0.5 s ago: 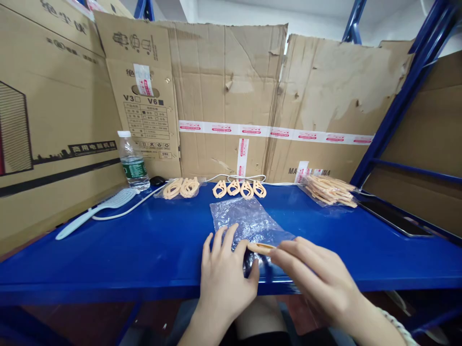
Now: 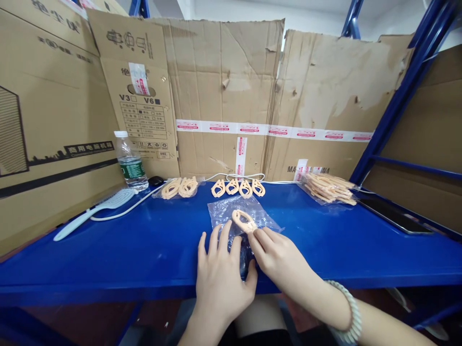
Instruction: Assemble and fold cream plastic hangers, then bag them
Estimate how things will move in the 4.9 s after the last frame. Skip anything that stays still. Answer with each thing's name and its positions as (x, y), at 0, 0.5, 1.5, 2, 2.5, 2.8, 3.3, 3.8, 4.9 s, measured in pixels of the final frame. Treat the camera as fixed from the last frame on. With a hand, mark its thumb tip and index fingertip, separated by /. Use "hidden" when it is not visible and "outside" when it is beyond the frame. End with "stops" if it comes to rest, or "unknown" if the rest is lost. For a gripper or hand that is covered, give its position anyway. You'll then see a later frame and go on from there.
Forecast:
clear plastic bag: (242, 223) (236, 223) (248, 234) stops
folded cream plastic hanger: (244, 222) (249, 209) stops
folded cream plastic hanger: (258, 188) (258, 188) (264, 191) (269, 193) (279, 208) (279, 207) (271, 209) (286, 223) (224, 216)
left hand: (250, 262)/(246, 242) (249, 259)/(244, 242) (228, 257)/(238, 241) (228, 259)/(237, 242) (229, 258)/(238, 242) (229, 259)/(237, 243) (228, 260)/(238, 243) (228, 258)/(236, 236) (227, 261)/(236, 234)
right hand: (257, 242)/(252, 244) (251, 236)/(253, 241) (282, 194)/(265, 184) (282, 195)/(265, 190) (295, 214)/(282, 205) (294, 212)/(282, 205) (286, 211)/(277, 210) (307, 230)/(307, 229) (263, 192)/(249, 185)

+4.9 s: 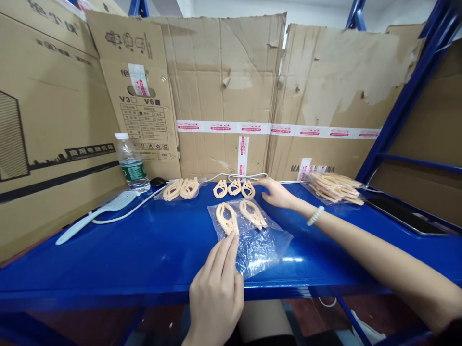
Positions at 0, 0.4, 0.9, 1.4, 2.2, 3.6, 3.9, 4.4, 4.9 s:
clear plastic bag: (251, 237) (253, 233) (252, 235) (250, 234) (247, 240) (247, 240) (250, 239) (241, 234) (247, 241)
folded cream plastic hanger: (248, 189) (255, 190) (285, 203) (269, 248) (254, 215) (248, 216) stops
folded cream plastic hanger: (234, 187) (234, 187) (234, 187) (234, 187) (234, 187) (294, 200) (278, 251) (228, 219) (224, 219)
right hand: (267, 193)/(252, 186) (263, 191)/(250, 187) (304, 199)/(294, 198) (288, 256)/(276, 263) (261, 223)/(261, 216) (313, 199)/(306, 197) (303, 254)/(297, 254) (242, 244)/(229, 239) (240, 198)/(231, 199)

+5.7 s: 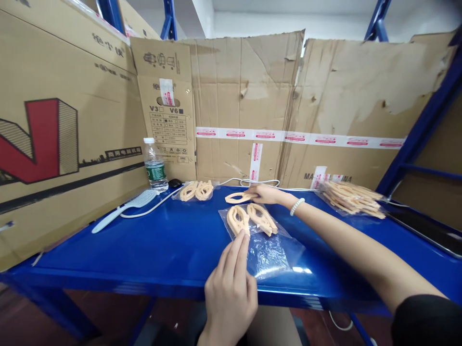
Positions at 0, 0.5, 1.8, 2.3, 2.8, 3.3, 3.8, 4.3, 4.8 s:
clear plastic bag: (261, 241) (263, 241) (259, 242) (261, 241) (262, 252) (255, 252) (254, 253) stops
folded cream plastic hanger: (240, 197) (273, 207) (261, 218) (261, 218) hidden hidden hidden hidden hidden
left hand: (240, 270)/(249, 236) (241, 270)/(249, 236) (225, 271)/(236, 252) (239, 255)/(248, 258) (232, 288)/(236, 290) (214, 273)/(208, 264) (213, 269)/(214, 248) (213, 278)/(233, 270) (216, 278)/(232, 267)
right hand: (252, 198)/(245, 197) (291, 208)/(288, 205) (313, 233)/(296, 224) (300, 241)/(293, 244) (311, 261)/(309, 269) (299, 252)/(295, 265) (293, 248)/(287, 252) (292, 248)/(288, 246) (287, 248)/(280, 247)

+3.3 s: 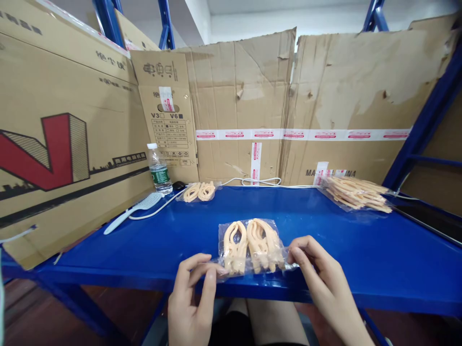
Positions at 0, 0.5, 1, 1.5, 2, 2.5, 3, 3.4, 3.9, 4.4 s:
clear plastic bag: (251, 248) (251, 249) (250, 250) (249, 249) (247, 250) (248, 250) (248, 250) (249, 250) (249, 253) (247, 263)
left hand: (212, 268)/(208, 260) (213, 265)/(213, 245) (212, 273)/(231, 265) (216, 274)/(231, 263) (217, 275)/(229, 263) (219, 274)/(229, 264) (222, 275)/(228, 267) (225, 288)/(226, 267) (227, 282)/(228, 273) (215, 285)/(223, 289)
right hand: (294, 247)/(291, 260) (289, 243)/(284, 248) (289, 244)/(285, 242) (284, 244)/(278, 244) (281, 244)/(274, 246) (281, 246)/(275, 248) (285, 250)/(274, 251) (286, 250)/(272, 254) (291, 276)/(274, 258) (288, 284)/(275, 270)

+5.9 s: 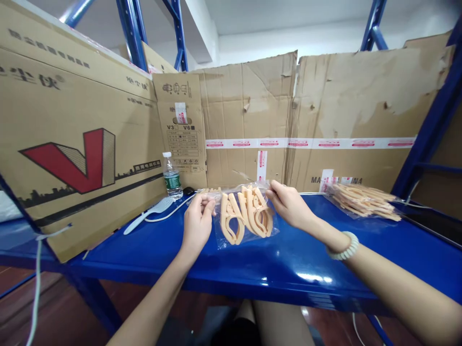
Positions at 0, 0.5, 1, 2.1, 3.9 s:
clear plastic bag: (244, 214) (208, 180) (210, 193) (216, 190) (210, 190)
left hand: (213, 200)/(212, 203) (197, 162)/(192, 161) (206, 180)/(201, 177) (221, 201)/(222, 180) (261, 247)/(265, 241)
right hand: (267, 191)/(273, 198) (222, 170)/(225, 169) (218, 180)/(220, 179) (227, 215)/(227, 210) (377, 183)/(377, 186)

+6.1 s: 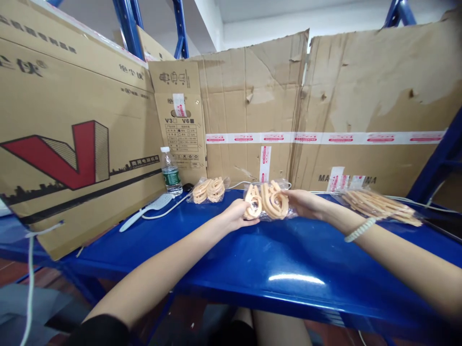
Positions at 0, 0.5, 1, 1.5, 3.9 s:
clear packet of cream hangers: (267, 201) (266, 222) (268, 239) stops
left hand: (258, 199)/(258, 200) (240, 243)/(260, 232) (251, 258)/(262, 246) (244, 250)/(250, 244) unknown
right hand: (278, 193)/(272, 199) (270, 217)/(265, 208) (283, 217)/(271, 216) (292, 224)/(299, 232) (283, 230)/(283, 231)

